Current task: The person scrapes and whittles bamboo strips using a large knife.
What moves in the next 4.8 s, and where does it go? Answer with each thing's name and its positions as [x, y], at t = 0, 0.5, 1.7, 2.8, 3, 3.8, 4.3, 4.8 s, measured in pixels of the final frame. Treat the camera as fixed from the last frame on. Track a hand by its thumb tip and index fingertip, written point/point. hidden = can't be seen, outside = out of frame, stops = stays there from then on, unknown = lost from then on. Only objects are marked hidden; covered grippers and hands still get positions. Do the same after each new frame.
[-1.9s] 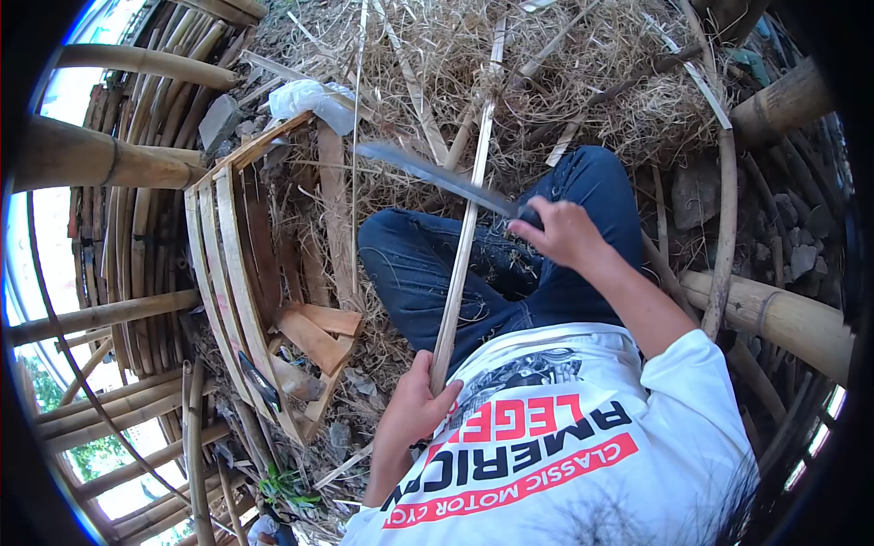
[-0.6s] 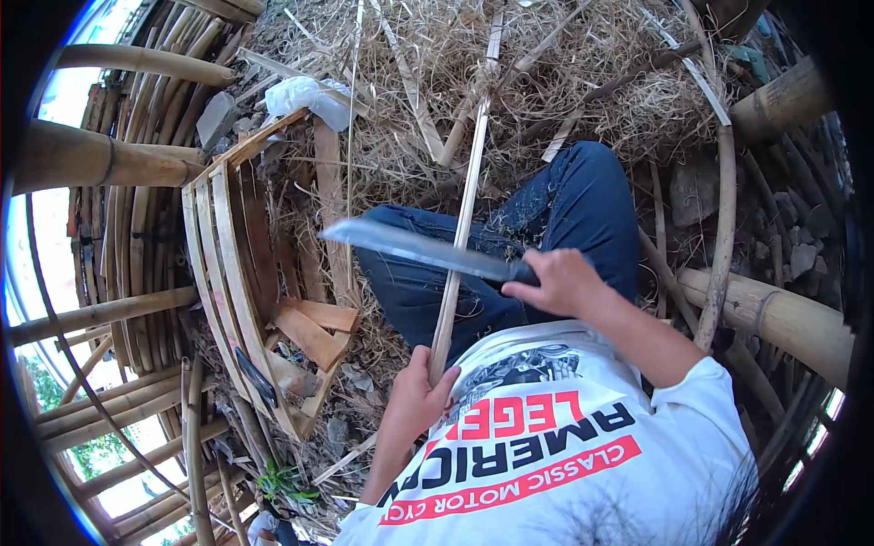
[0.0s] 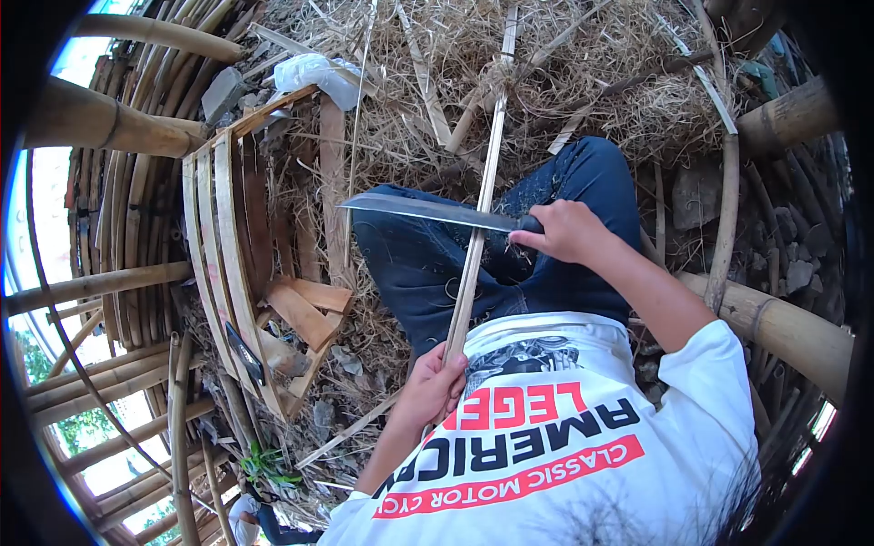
large knife with black handle: [457, 214] [457, 167] [438, 302] [432, 251] [435, 234] [443, 181] [454, 134] [450, 136]
long pale bamboo strip: [483, 207] [479, 206] [474, 218] [459, 218] [457, 216] [454, 234] [456, 243] [457, 234]
left hand: [462, 352]/[467, 355] [460, 364]/[465, 358] [466, 357]/[465, 356] [448, 363]/[443, 366] [444, 369]/[441, 371] [442, 395]/[437, 396] [434, 417]/[434, 406] [440, 402]/[440, 397]
right hand: [513, 238]/[543, 230] [506, 193]/[538, 194] [501, 319]/[537, 298] [493, 270]/[528, 255] [491, 251]/[528, 241] [487, 202]/[525, 197] [489, 162]/[524, 167] [490, 174]/[523, 178]

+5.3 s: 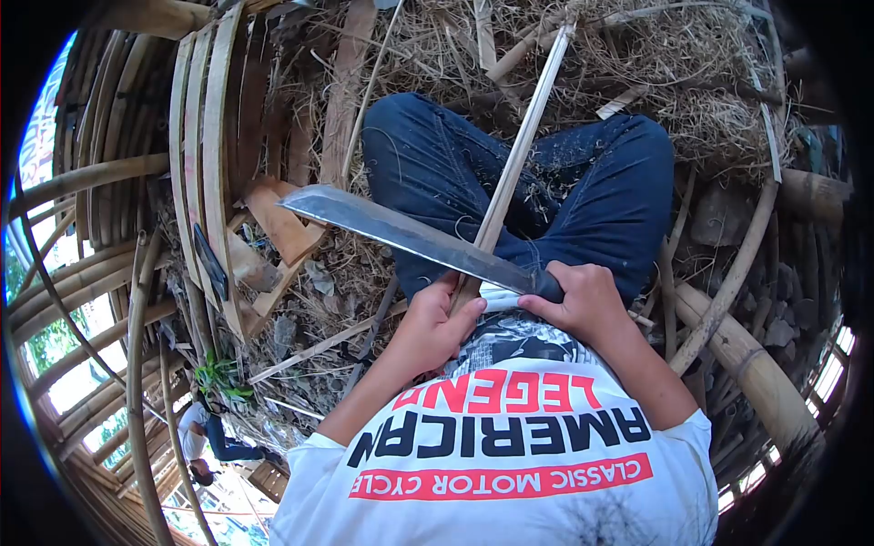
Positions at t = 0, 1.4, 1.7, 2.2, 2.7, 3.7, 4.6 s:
large knife with black handle: [442, 248] [438, 264] [439, 265] [473, 179] [426, 273] [567, 96] [562, 106]
long pale bamboo strip: [515, 164] [495, 176] [493, 181] [471, 213] [501, 197] [470, 220] [453, 187]
left hand: [483, 300]/[480, 295] [462, 316]/[458, 303] [459, 322]/[457, 312] [436, 353]/[434, 347] [478, 321]/[471, 312] [430, 364]/[421, 359] [396, 322]/[372, 326]
right hand: [522, 299]/[558, 286] [501, 301]/[540, 280] [503, 299]/[542, 282] [511, 235]/[542, 243] [524, 302]/[530, 286] [583, 132]/[593, 125] [576, 124]/[569, 136]

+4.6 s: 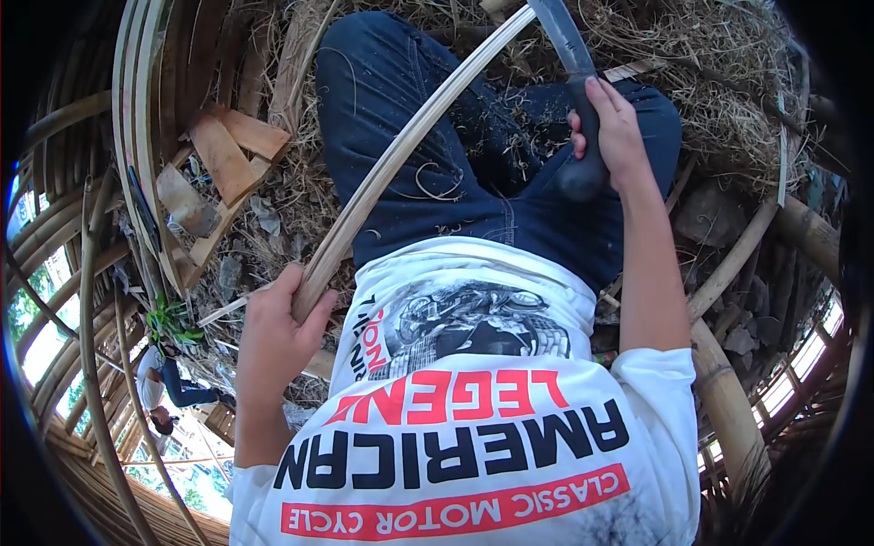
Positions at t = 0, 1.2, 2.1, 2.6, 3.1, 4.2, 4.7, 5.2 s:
large knife with black handle: [574, 55] [571, 57] [553, 82] [529, 74] [543, 67] [535, 95] [550, 97] [537, 107]
long pale bamboo strip: [417, 128] [422, 101] [413, 110] [369, 145] [361, 133] [396, 127] [403, 136] [408, 131]
left hand: [331, 293]/[303, 296] [315, 276]/[295, 272] [330, 259]/[309, 260] [335, 249]/[314, 241] [326, 253]/[297, 251] [346, 251]/[316, 245] [354, 258]/[325, 246] [359, 255]/[329, 243]
right hand: [587, 79]/[574, 91] [597, 83]/[575, 98] [579, 116]/[564, 125] [559, 125]/[545, 141] [582, 123]/[568, 141] [578, 140]/[559, 153] [583, 141]/[564, 161] [569, 151]/[551, 167]

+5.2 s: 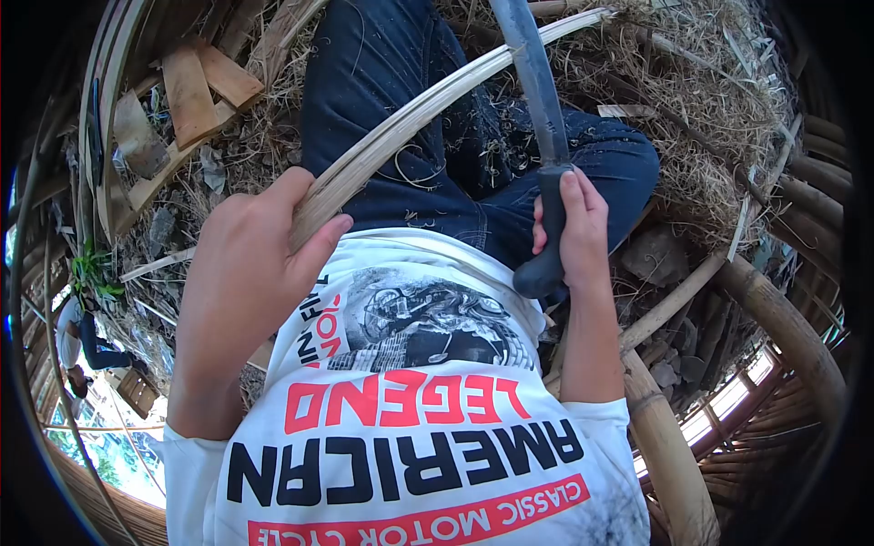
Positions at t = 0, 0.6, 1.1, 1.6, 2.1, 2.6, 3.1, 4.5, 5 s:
large knife with black handle: [546, 120] [546, 127] [529, 125] [526, 121] [510, 126] [482, 135] [472, 134] [422, 174] [402, 189]
long pale bamboo strip: [432, 104] [449, 102] [457, 100] [475, 88] [460, 93] [449, 97] [440, 102] [498, 130] [511, 140]
left hand: [340, 225]/[306, 205] [349, 228]/[316, 210] [359, 228]/[325, 211] [368, 223]/[330, 207] [362, 218]/[329, 202] [360, 215]/[329, 194] [360, 216]/[328, 189] [399, 273]/[382, 269] [412, 311]/[397, 268]
right hand: [567, 169]/[542, 180] [577, 179]/[551, 184] [556, 193]/[532, 195] [543, 198]/[521, 194] [552, 199]/[529, 198] [539, 214]/[517, 202] [526, 215]/[505, 202] [520, 261]/[541, 221] [500, 251]/[515, 219]

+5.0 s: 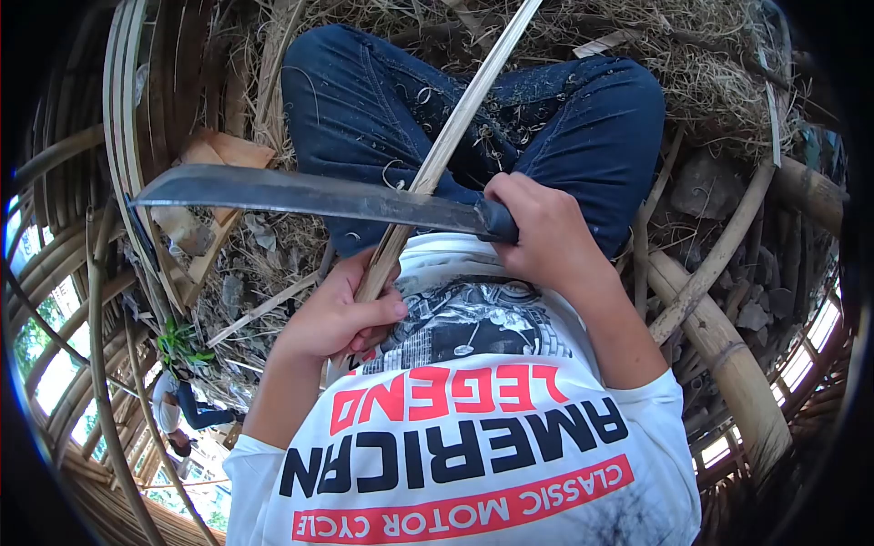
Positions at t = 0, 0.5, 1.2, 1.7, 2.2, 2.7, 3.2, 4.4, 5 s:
large knife with black handle: [382, 205] [363, 227] [385, 181] [433, 105] [460, 90] [558, 14] outside [504, 54] [563, 12]
long pale bamboo strip: [457, 123] [465, 141] [454, 133] [460, 145] [471, 150] [480, 127] [471, 96] [486, 124] [472, 114]
left hand: [409, 310]/[398, 275] [376, 313]/[388, 297] [377, 317]/[383, 290] [416, 278]/[400, 287] [428, 279]/[416, 292] [425, 285]/[408, 299] [416, 274]/[397, 288] [435, 262]/[418, 261] [421, 270]/[406, 268]
right hand: [501, 232]/[497, 196] [473, 243]/[480, 217] [489, 200]/[492, 187] [519, 168]/[531, 150] [543, 149]/[554, 136] [583, 50]/[591, 40] [568, 8]/outside [575, 106]/[585, 91] [583, 36]/[587, 24]

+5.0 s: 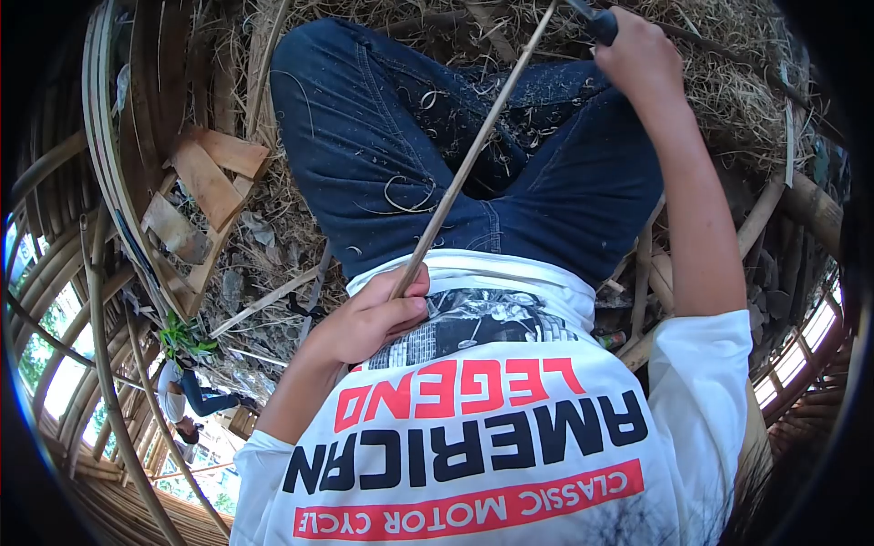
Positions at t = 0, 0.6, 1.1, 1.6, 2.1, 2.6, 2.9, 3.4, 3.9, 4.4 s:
large knife with black handle: [586, 12] [603, 21] [418, 200] [473, 130] [497, 80] [507, 60] [510, 45] outside [488, 99] [545, 10]
long pale bamboo strip: [483, 134] [495, 138] [489, 148] [495, 152] [488, 147] [482, 146] [476, 144] [477, 151] [494, 122] [511, 119]
left hand: [429, 304]/[414, 300] [435, 307]/[427, 290] [436, 305]/[441, 275] [435, 311]/[442, 273] [427, 310]/[439, 259] [417, 307]/[431, 261] [411, 308]/[427, 269] [395, 347]/[410, 300] [423, 317]/[415, 286] [398, 364]/[393, 327]
right hand: [606, 41]/[611, 27] [609, 46]/[618, 35] [512, 263]/[523, 246] [559, 189]/[570, 175] [564, 136]/[577, 123] [566, 114]/[578, 99] [567, 92]/[577, 76] [595, 33]/[606, 21] [581, 142]/[591, 128] [597, 81]/[609, 71]

